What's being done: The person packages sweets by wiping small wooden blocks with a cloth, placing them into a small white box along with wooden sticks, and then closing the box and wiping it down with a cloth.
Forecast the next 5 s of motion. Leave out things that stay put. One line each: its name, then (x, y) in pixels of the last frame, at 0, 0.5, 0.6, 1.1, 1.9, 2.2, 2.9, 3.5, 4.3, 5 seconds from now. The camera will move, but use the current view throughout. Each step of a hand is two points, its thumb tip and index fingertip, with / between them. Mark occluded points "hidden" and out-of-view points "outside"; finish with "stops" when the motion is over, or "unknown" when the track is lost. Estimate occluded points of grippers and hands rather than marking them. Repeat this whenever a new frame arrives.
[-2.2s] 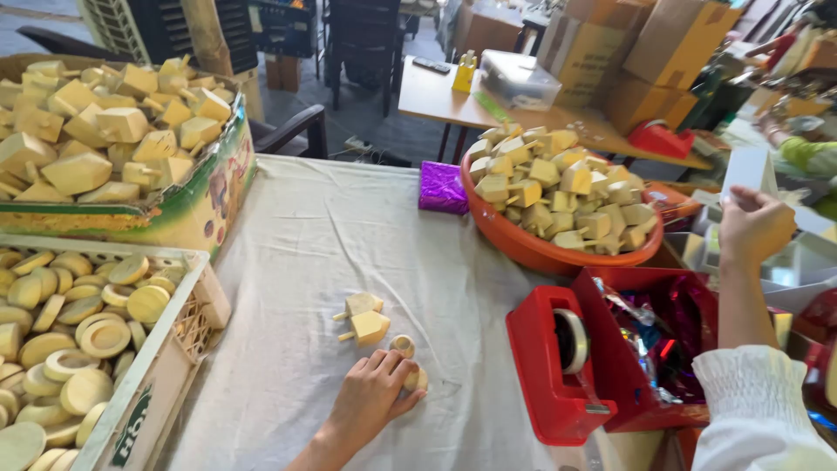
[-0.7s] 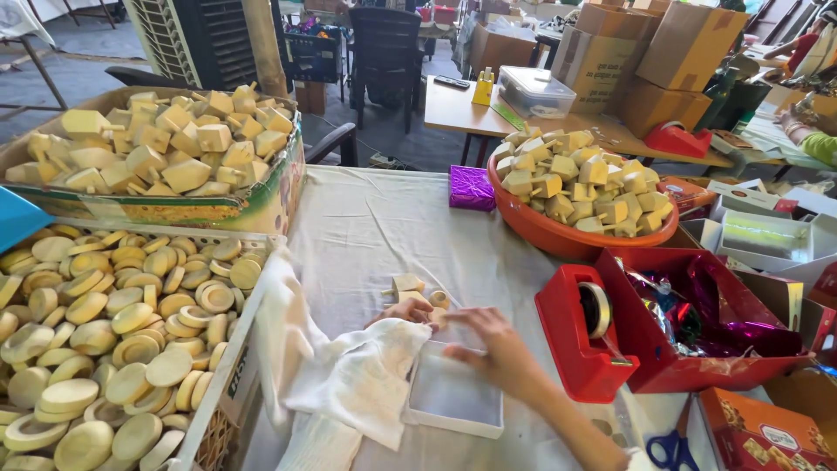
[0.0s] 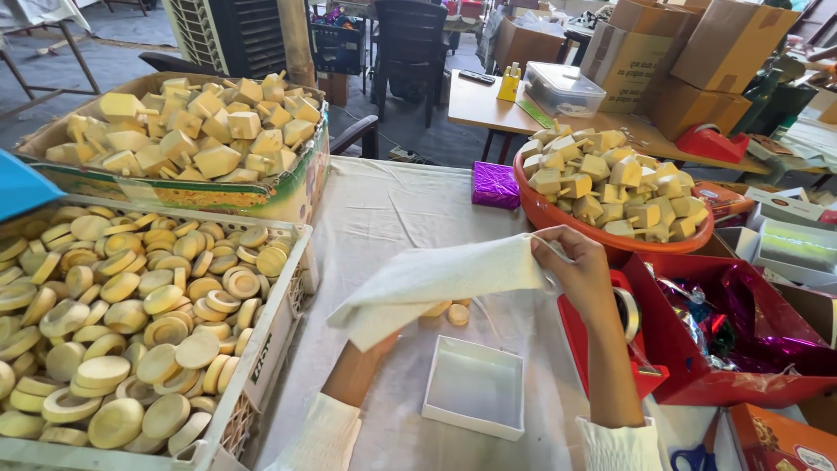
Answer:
small white open cardboard box: (475, 386) (475, 386) (475, 386) (475, 386) (475, 386) (475, 386) (475, 386) (524, 291) stops
white cloth piece: (432, 279) (438, 278) (448, 279) (454, 300) (519, 267) (467, 321) (427, 352) (443, 303) (490, 258) (431, 308)
left hand: (435, 302)/(431, 286) (458, 308)/(427, 272) (468, 321)/(423, 262) (460, 318)/(447, 290) (388, 277)/(383, 266) (439, 296)/(438, 286) (435, 312)/(431, 278) (417, 290)/(416, 286) (424, 298)/(436, 275) (451, 350)/(441, 345)
right hand: (537, 238)/(534, 236) (442, 280)/(428, 278) (447, 293)/(444, 272) (490, 265)/(507, 229) (544, 257)/(544, 227) (470, 299)/(467, 258) (486, 299)/(489, 270) (556, 304)/(552, 289) (529, 203)/(517, 195) (470, 307)/(449, 296)

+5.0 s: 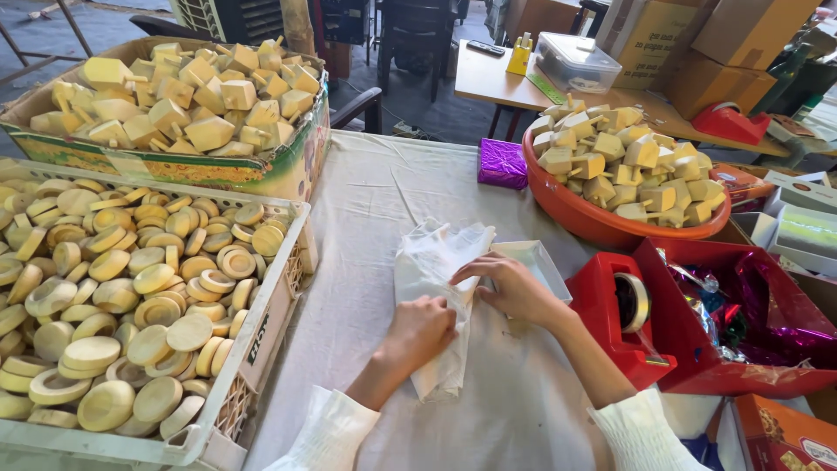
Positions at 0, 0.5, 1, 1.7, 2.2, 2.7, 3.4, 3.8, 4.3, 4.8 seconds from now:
white cloth piece: (438, 290) (426, 274) (406, 262) (449, 304) (459, 314) stops
blue-handled scissors: (706, 442) (706, 442) (706, 442) (706, 442) (706, 442) (706, 442) outside (649, 455) (586, 433) (573, 405)
left hand: (458, 333)/(447, 329) (337, 233)/(331, 230) (286, 216)/(287, 220) (541, 438)/(547, 399) (478, 336)/(471, 283) (513, 380)/(516, 347) (529, 410)/(526, 397) (539, 411)/(532, 397) (551, 380)/(537, 377) (553, 378)/(552, 372)
right hand: (478, 291)/(457, 279) (475, 289)/(475, 261) (491, 215)/(483, 203) (528, 218)/(499, 199) (575, 286)/(560, 273) outside outside unknown

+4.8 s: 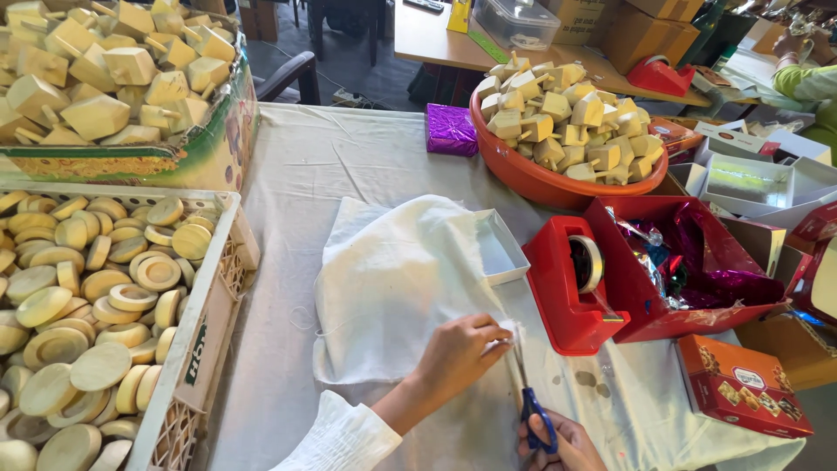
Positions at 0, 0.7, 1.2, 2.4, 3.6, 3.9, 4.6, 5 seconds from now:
blue-handled scissors: (528, 395) (554, 417) (535, 402) (540, 399) (533, 383) (536, 382) (536, 374) (536, 365)
left hand: (509, 346)/(507, 340) (493, 361)/(488, 358) (507, 352)/(496, 354) (510, 347)/(509, 353) (516, 356)/(513, 371) (514, 357)/(512, 372) (516, 360)/(510, 378) (515, 361)/(514, 380)
right hand: (536, 414)/(527, 433) (560, 430)/(548, 455) (542, 418)/(531, 442) (544, 420)/(540, 444) (538, 402)/(537, 430) (537, 406)/(541, 430) (544, 390)/(539, 423) (539, 388)/(542, 411)

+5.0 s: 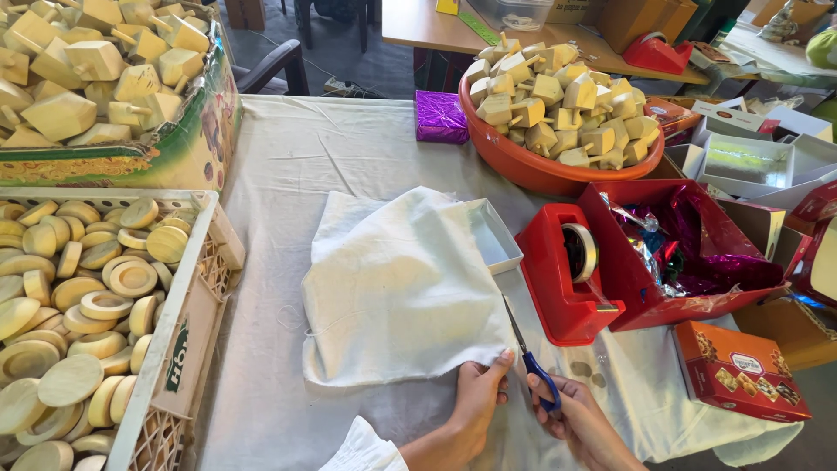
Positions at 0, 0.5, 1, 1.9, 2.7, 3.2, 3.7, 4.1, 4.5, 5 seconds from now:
white cloth piece: (399, 290) (400, 292) (402, 294) (403, 295) (404, 295) (394, 287) (382, 282) stops
blue-handled scissors: (527, 357) (522, 346) (521, 335) (510, 316) (503, 311) (575, 343) (571, 389) stops
left hand: (508, 352)/(508, 370) (515, 358)/(517, 378) (519, 364)/(525, 383) (524, 370)/(526, 379) (524, 370)/(526, 378) (444, 321)/(457, 326) (455, 278)/(452, 280) (430, 294)/(426, 275) (437, 287)/(422, 261) (437, 300)/(421, 282)
right hand: (533, 378)/(537, 401) (531, 365)/(534, 389) (527, 347)/(526, 371) (514, 327)/(513, 349) (509, 324)/(498, 340) (576, 382)/(594, 372) (522, 327)/(536, 330) (467, 311)/(471, 304) (479, 353)/(471, 312) (458, 279)/(468, 253)

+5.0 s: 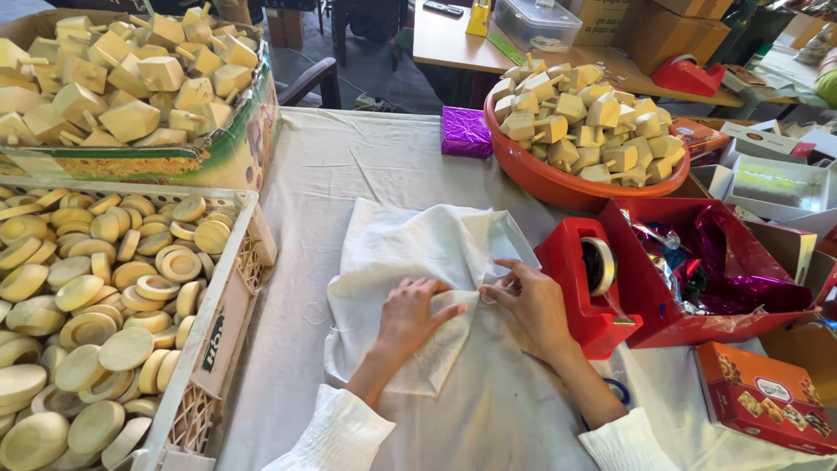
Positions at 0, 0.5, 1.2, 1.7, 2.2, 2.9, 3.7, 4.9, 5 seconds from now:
white cloth piece: (412, 285) (414, 281) (408, 286) (399, 285) (403, 280) (418, 324) (415, 369) (394, 340) (393, 342)
blue-handled scissors: (609, 390) (609, 390) (609, 390) (609, 390) (609, 390) (609, 390) (580, 381) (509, 356) (503, 350)
left hand: (463, 308)/(448, 290) (445, 291)/(449, 289) (454, 319)/(450, 315) (456, 293)/(447, 288) (387, 316)/(391, 306) (351, 299)/(344, 266) (449, 311)/(449, 308) (473, 367)/(474, 340) (474, 365)/(476, 342)
right hand: (484, 288)/(495, 264) (495, 283)/(492, 275) (486, 273)/(488, 271) (476, 288)/(471, 290) (481, 296)/(487, 294) (491, 291)/(476, 267) (603, 425)/(609, 397) (548, 384)/(539, 399) (538, 377)/(535, 394)

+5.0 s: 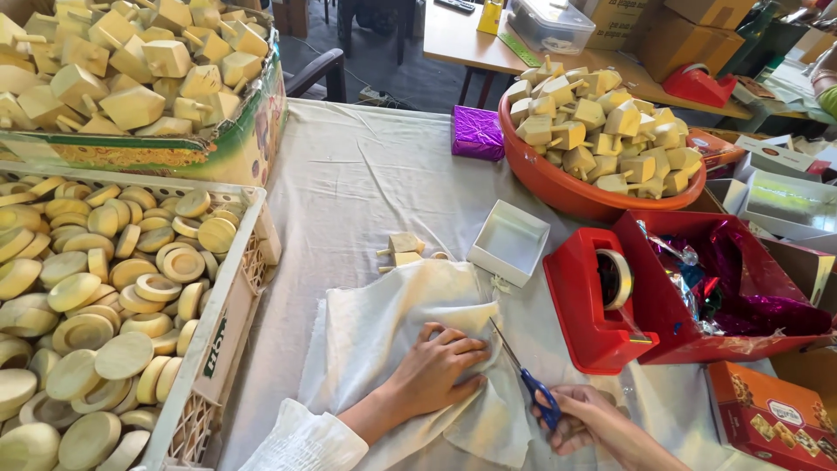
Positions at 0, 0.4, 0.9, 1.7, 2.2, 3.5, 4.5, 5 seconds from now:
white cloth piece: (399, 351) (403, 350) (418, 366) (410, 344) stops
blue-handled scissors: (524, 373) (510, 352) (503, 363) (528, 359) (544, 372) (534, 344) (545, 357) (544, 356)
left hand: (483, 380)/(485, 355) (478, 378)/(489, 360) (505, 304)/(489, 296) (525, 314)/(517, 303) (533, 308)/(524, 300) (550, 300)/(542, 297) (569, 312)/(562, 314) (569, 305)/(559, 307)
right hand: (547, 394)/(542, 410) (531, 362)/(523, 386) (522, 384)/(515, 394) (543, 387)/(554, 394) (567, 405)/(570, 415) (545, 360)/(552, 380) (544, 347)/(542, 363) (552, 356)/(547, 366)

